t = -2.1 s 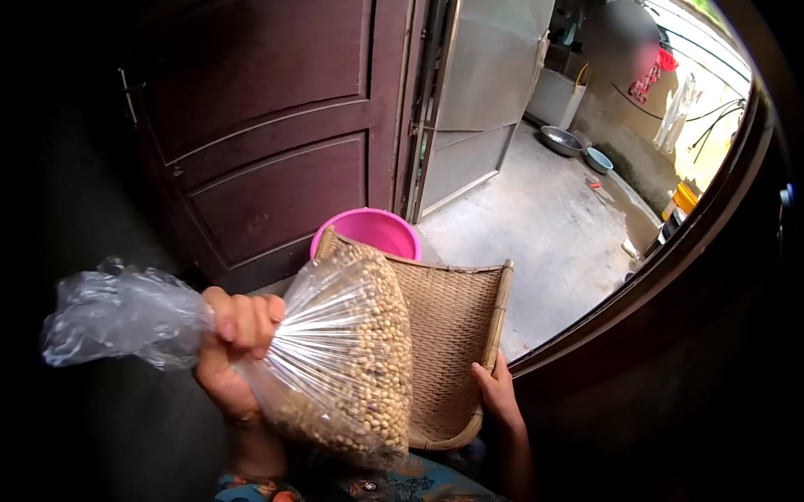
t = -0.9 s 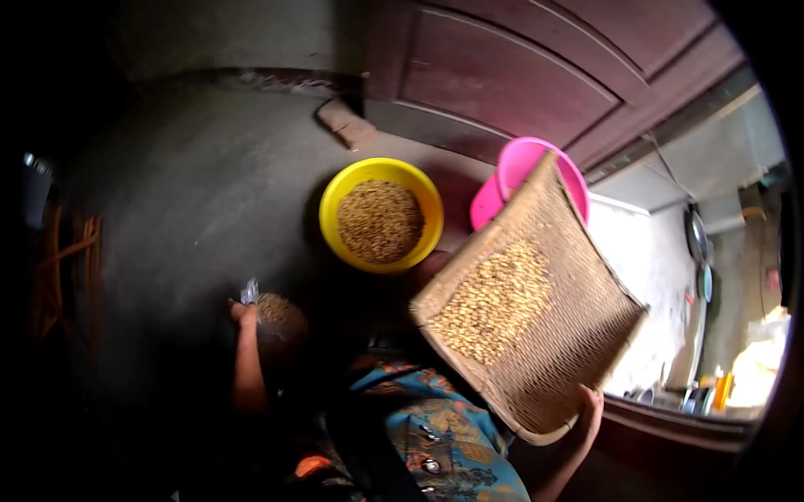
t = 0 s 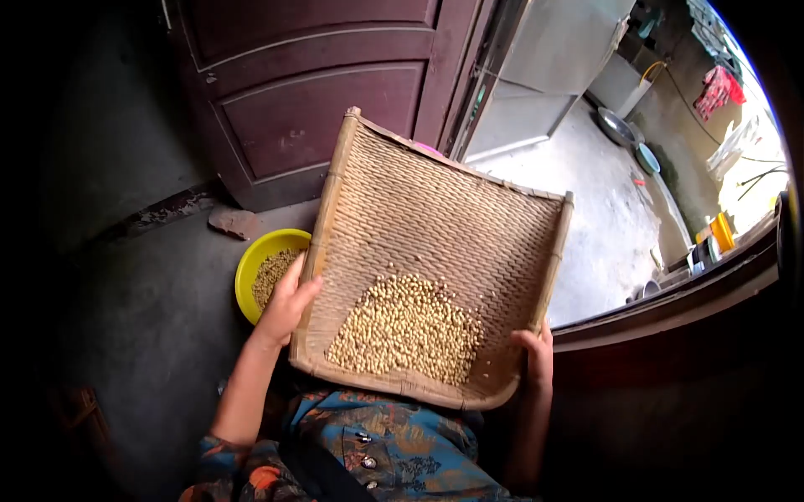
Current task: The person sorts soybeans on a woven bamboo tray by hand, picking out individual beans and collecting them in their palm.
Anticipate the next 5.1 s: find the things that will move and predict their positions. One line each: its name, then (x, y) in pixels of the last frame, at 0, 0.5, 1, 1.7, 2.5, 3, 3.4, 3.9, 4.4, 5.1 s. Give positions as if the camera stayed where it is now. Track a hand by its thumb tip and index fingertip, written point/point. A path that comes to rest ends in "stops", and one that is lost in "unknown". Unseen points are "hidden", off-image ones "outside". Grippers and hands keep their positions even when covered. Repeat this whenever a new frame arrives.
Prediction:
woven bamboo tray: (433, 266) (433, 275) (433, 265) (433, 265) (437, 267) (428, 241) (398, 292) (401, 274) (366, 271) (383, 274)
left hand: (319, 286)/(320, 259) (335, 264)/(328, 225) (382, 356)/(384, 352) (390, 270)/(405, 245) (342, 228)/(336, 209) (347, 315)/(364, 294) (309, 402)/(328, 405) (350, 362)/(332, 362) (359, 321)/(335, 327) (362, 309)/(334, 320)
right hand: (518, 337)/(521, 308) (520, 322)/(538, 294) (418, 358)/(411, 359) (457, 284)/(447, 262) (512, 331)/(552, 302) (536, 201)/(542, 185) (478, 245)/(489, 214) (394, 313)/(385, 306) (379, 321)/(367, 300) (468, 334)/(465, 321)

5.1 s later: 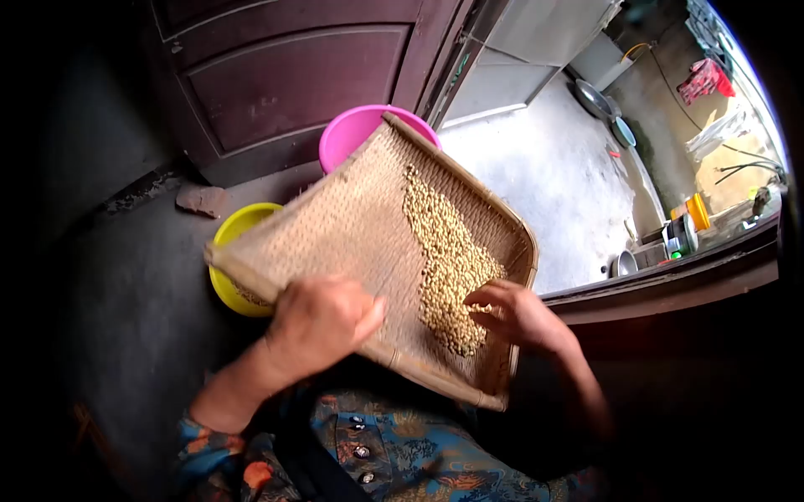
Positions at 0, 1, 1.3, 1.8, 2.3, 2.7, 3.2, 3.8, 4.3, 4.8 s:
woven bamboo tray: (389, 261) (412, 272) stops
small handful of soybeans: hidden hidden hidden hidden hidden hidden hidden (334, 294) (345, 292) (357, 289)
left hand: (375, 305)/(347, 320) (384, 267)/(374, 217) (374, 304)/(372, 254) (357, 328)/(372, 299) (346, 268)/(353, 249) (354, 262)/(356, 255) (340, 289)/(342, 283) (325, 278)/(340, 283) (326, 288)/(341, 284) (353, 275)/(368, 272)
right hand: (476, 318)/(471, 304) (380, 265)/(390, 228) (378, 305)/(383, 262) (407, 356)/(400, 324) (397, 284)/(393, 274) (376, 285)/(375, 277) (381, 276)/(379, 271) (381, 279)/(380, 271) (378, 298)/(378, 289) (403, 270)/(404, 265)

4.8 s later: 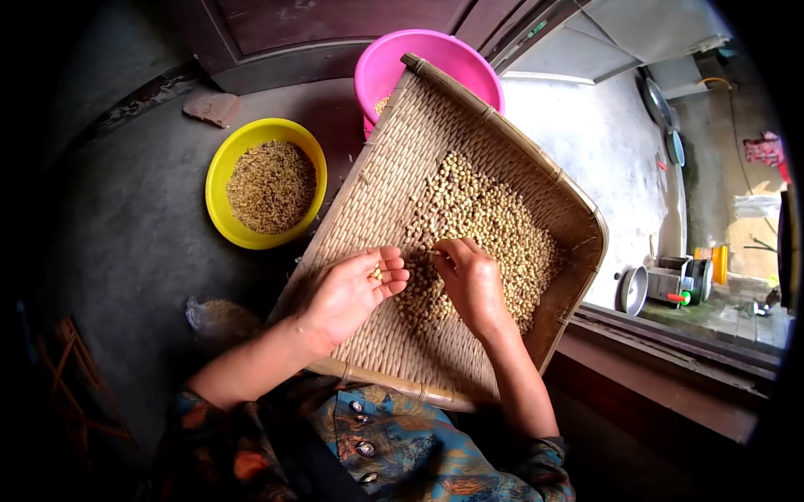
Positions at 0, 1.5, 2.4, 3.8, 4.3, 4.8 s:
small handful of soybeans: (376, 274) (358, 276) (350, 276) (355, 274) (355, 279) (364, 282)
left hand: (375, 255)/(395, 253) (352, 259)/(372, 259) (343, 260)/(364, 258) (350, 259)/(374, 257) (348, 260)/(369, 261) (357, 264)/(381, 263)
right hand: (438, 256)/(441, 249) (424, 235)/(422, 230) (450, 229)/(452, 219) (410, 262)/(405, 247) (423, 224)/(415, 221) (459, 237)/(457, 227)

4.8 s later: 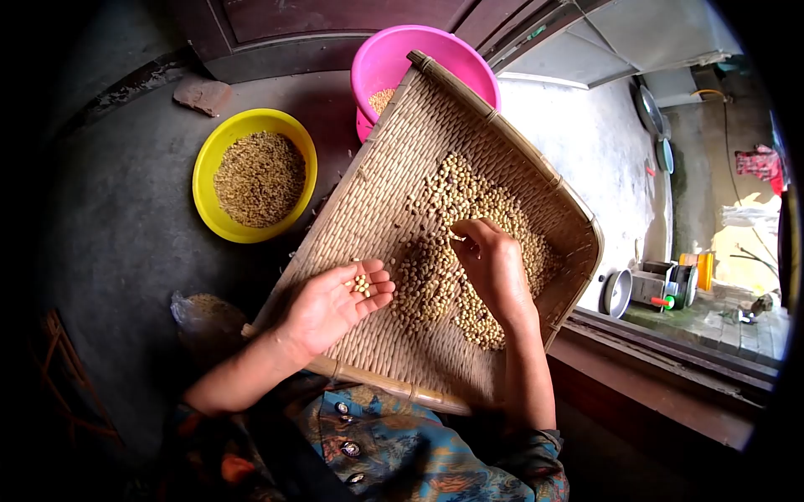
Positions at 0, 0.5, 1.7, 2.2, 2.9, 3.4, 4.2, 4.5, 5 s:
left hand: (353, 266)/(379, 265) (352, 265)/(375, 267) (358, 271)/(385, 272) (357, 273)/(385, 273) (353, 267)/(386, 268) (352, 259)/(392, 262) (354, 259)/(398, 261) stops
right hand: (458, 241)/(456, 230) (431, 249)/(434, 239) (461, 259)/(459, 251) (431, 265)/(433, 253) (436, 253)/(434, 245) (418, 286)/(414, 274) (449, 285)/(436, 279) (450, 292)/(433, 276) (439, 302)/(414, 289)

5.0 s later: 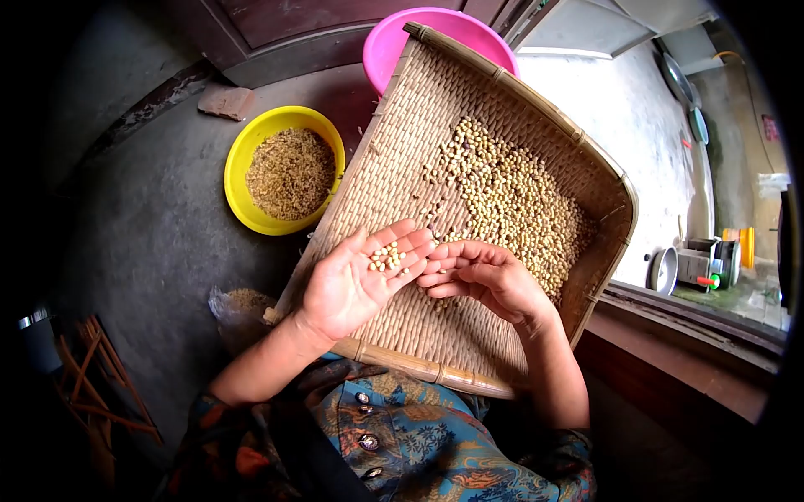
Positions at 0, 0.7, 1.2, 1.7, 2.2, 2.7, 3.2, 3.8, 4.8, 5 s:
small handful of soybeans: (386, 259) (386, 258) (386, 270) (367, 275) (374, 270) (374, 269) (382, 273) (381, 268) (365, 269) (360, 271)
left hand: (361, 225)/(410, 223) (361, 230)/(410, 227) (368, 243)/(410, 243) (361, 248)/(384, 254) (371, 246)/(389, 252) (370, 247)/(392, 250) (373, 248)/(400, 251) (373, 246)/(402, 244) (355, 248)/(380, 245) (350, 249)/(374, 246)
right hand: (459, 269)/(432, 257) (399, 285)/(414, 262) (409, 291)/(412, 277) (435, 187)/(437, 179) (464, 241)/(457, 227) (463, 231)/(456, 227) (454, 235)/(452, 226) (443, 249)/(433, 235) (426, 247)/(428, 239) (429, 243)/(427, 236)

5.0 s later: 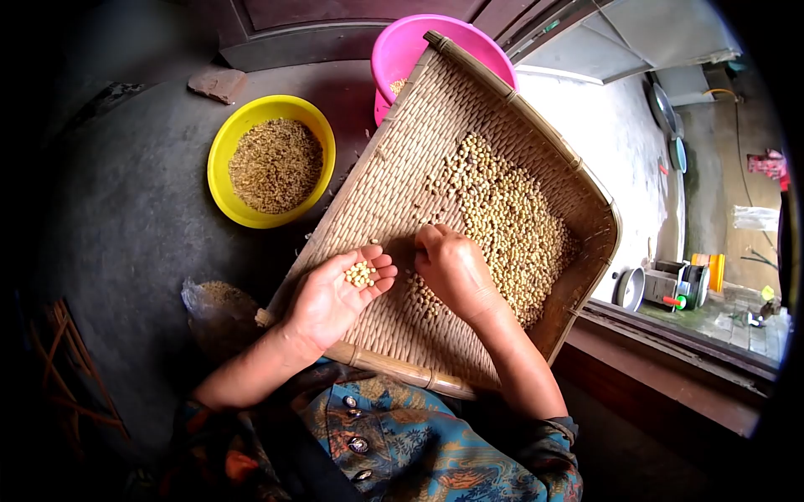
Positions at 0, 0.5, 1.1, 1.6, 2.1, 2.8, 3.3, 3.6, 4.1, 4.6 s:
small handful of soybeans: (361, 275) (339, 272) (332, 262) (337, 263) (335, 268) (335, 264) (348, 265) (351, 285) (352, 283) (362, 286)
left hand: (352, 252)/(375, 251) (324, 250)/(348, 246) (317, 240)/(342, 235) (334, 233)/(348, 243) (334, 240)/(346, 248) (309, 230)/(354, 224) (324, 232)/(374, 231) (333, 244)/(367, 247) (342, 251)/(360, 249) (360, 263)/(383, 260)
right hand: (426, 251)/(426, 244) (418, 214)/(418, 205) (424, 245)/(424, 214) (457, 329)/(454, 313) (411, 279)/(411, 271) (393, 277)/(395, 268) (368, 301)/(361, 281) (376, 286)/(360, 265) (367, 282)/(368, 264) (449, 290)/(449, 282)

